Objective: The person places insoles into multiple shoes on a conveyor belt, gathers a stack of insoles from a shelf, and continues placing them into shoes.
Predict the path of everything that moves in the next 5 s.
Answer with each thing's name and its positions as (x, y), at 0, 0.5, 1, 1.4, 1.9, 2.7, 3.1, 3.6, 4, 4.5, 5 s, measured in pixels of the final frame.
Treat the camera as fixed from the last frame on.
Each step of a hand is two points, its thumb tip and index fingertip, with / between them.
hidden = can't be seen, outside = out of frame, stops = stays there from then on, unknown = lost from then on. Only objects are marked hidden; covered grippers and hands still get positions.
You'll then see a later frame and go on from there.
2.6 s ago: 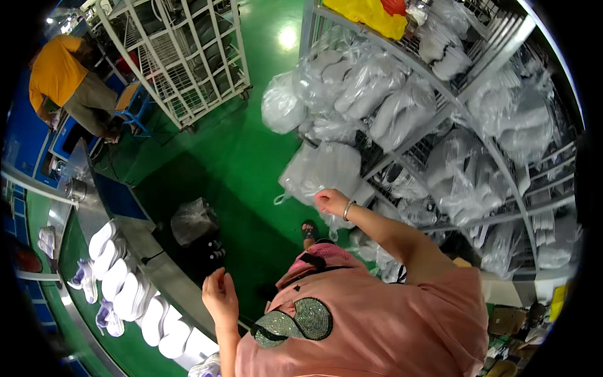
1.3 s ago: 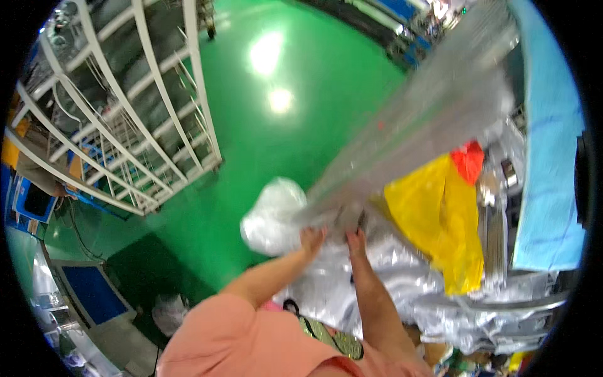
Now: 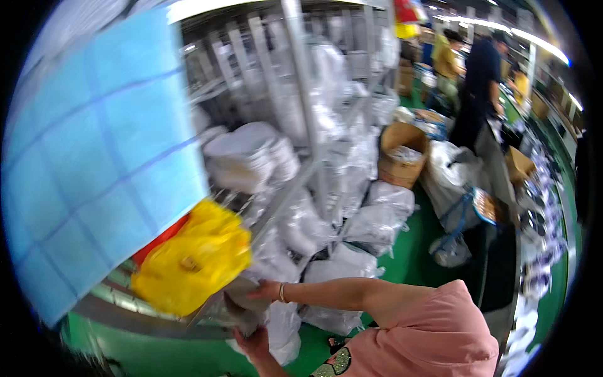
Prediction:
stack of light gray insoles: (247, 294) (434, 256) (539, 270) (550, 261) (561, 251) hidden (550, 298) (520, 333) (519, 336) hidden (534, 323)
stack of light gray insoles: (237, 319) (357, 274) (539, 223) (547, 247) (547, 249) (548, 253) (548, 253) (548, 253) (548, 258) hidden hidden
left hand: (234, 328)/(241, 317) (372, 303)/(368, 291) (527, 236)/(527, 231) (543, 245)/(542, 249) (556, 246)/(566, 232) unknown
right hand: (260, 303)/(251, 289) (456, 267)/(438, 261) (541, 301)/(534, 289) unknown

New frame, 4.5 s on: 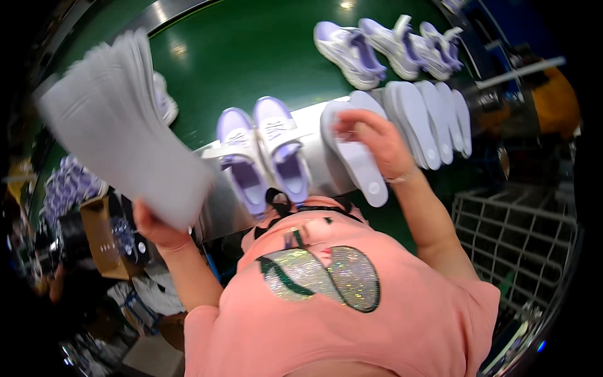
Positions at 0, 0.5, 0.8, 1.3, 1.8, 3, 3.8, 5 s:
stack of light gray insoles: (353, 153) (354, 148) (352, 146) (360, 143) (372, 132) stops
stack of light gray insoles: (127, 132) (418, 98) (385, 132) (394, 131) (405, 127) stops
white and purple sneaker: (242, 160) (242, 160) (242, 160) (242, 160) (242, 152) (267, 149) (262, 143) (269, 147)
white and purple sneaker: (283, 151) (283, 151) (283, 151) (283, 151) (280, 153) (315, 116) stops
white and purple sneaker: (350, 55) (350, 55) (350, 55) (350, 55) (339, 56) (364, 53) stops
light gray insole: hidden hidden hidden hidden hidden (361, 128) (285, 156) (280, 160)
left hand: (153, 184)/(167, 148) (360, 155)/(328, 137) (354, 138)/(323, 128) (345, 151)/(322, 131) (278, 175)/(247, 179) (256, 118)/(256, 124) (269, 137)/(257, 118) (261, 144)/(255, 118)
right hand: (358, 126)/(340, 117) (430, 114)/(407, 94) (390, 136)/(390, 124) (403, 128)/(407, 123) (357, 56)/(360, 56) (362, 154)/(373, 145) (300, 176)/(303, 171) (291, 196)/(283, 169)

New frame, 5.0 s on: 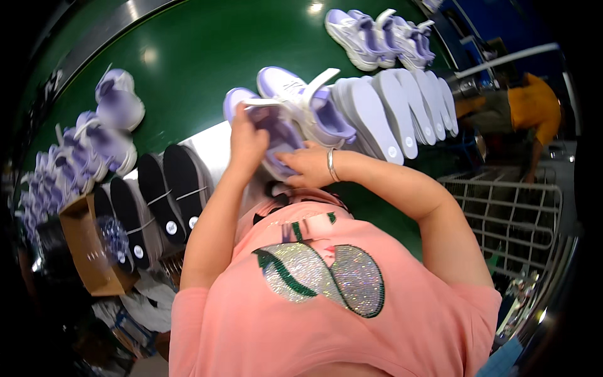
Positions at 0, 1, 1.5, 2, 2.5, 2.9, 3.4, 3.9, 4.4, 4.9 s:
white and purple sneaker: (264, 134) (264, 125) (264, 125) (264, 125) (264, 125) (264, 125) (254, 101) (171, 71) stops
white and purple sneaker: (306, 106) (307, 123) (309, 122) (318, 112) (320, 119) (316, 120) (292, 120) (207, 60) stops
white and purple sneaker: (351, 40) (351, 40) (351, 40) (351, 40) (351, 40) (351, 40) (351, 40) (338, 42) (279, 109) (287, 117)
white and purple sneaker: (375, 40) (375, 40) (375, 40) (375, 40) (375, 40) (375, 40) (375, 40) (364, 39) (312, 94) (336, 101)
light gray insole: hidden (386, 152) (340, 131) (338, 133) (337, 135) (336, 136) hidden hidden hidden hidden
left hand: (256, 130)/(249, 104) (317, 94)/(306, 92) (313, 96)/(305, 95) (331, 102)/(323, 93) (325, 95)/(319, 95) (328, 102)/(318, 78) (286, 117)/(273, 83) (233, 87)/(220, 72) (282, 103)/(258, 88) (288, 97)/(281, 101)
right hand: (293, 182)/(280, 155) (378, 158)/(371, 155) (362, 156)/(367, 148) (338, 131)/(330, 128) (341, 144)/(338, 141) (338, 156)/(343, 151) (322, 136)/(316, 129) (354, 65)/(354, 58) (313, 143)/(316, 133) (378, 123)/(387, 114)

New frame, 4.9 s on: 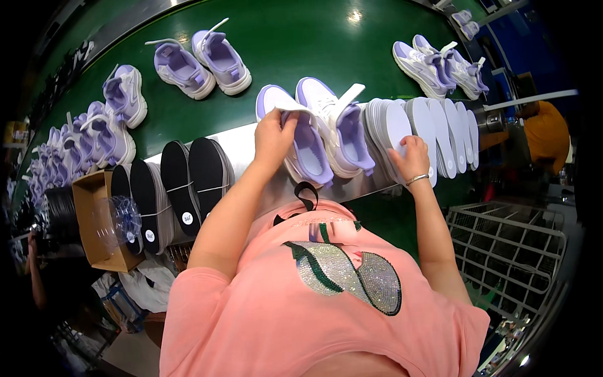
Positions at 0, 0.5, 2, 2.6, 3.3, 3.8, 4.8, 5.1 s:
white and purple sneaker: (294, 135) (295, 136) (299, 131) (302, 134) (293, 110) (313, 122) stops
white and purple sneaker: (335, 125) (335, 125) (335, 125) (335, 125) (335, 125) (373, 131) (365, 133) (364, 133)
light gray insole: (399, 134) (347, 144) hidden (313, 153) hidden hidden hidden hidden
light gray insole: hidden hidden hidden hidden hidden (437, 129) (379, 152) (373, 145)
left hand: (297, 114)/(290, 116) (298, 107)/(291, 117) (306, 133)/(301, 112) (289, 129)/(286, 103) (341, 119)/(346, 98) (367, 121)/(356, 106) (364, 120)/(354, 113) (363, 120)/(354, 112)
right hand: (393, 151)/(404, 143) (371, 171)/(380, 169) (319, 160)/(316, 152) (335, 177)/(332, 158) (320, 181)/(316, 162) (423, 144)/(434, 141) (387, 166)/(393, 161) (381, 165)/(384, 162)

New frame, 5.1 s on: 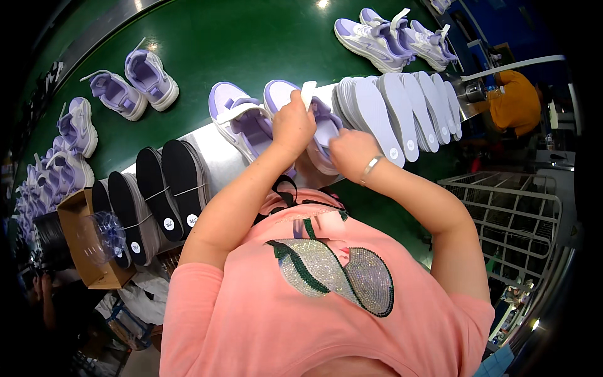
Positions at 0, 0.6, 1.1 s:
white and purple sneaker: (303, 125) (310, 122) (338, 114)
left hand: (310, 108)/(299, 101) (317, 104)/(305, 98) (349, 106)/(338, 87)
right hand: (337, 156)/(341, 152) (326, 143)/(323, 136) (357, 153)/(361, 144)

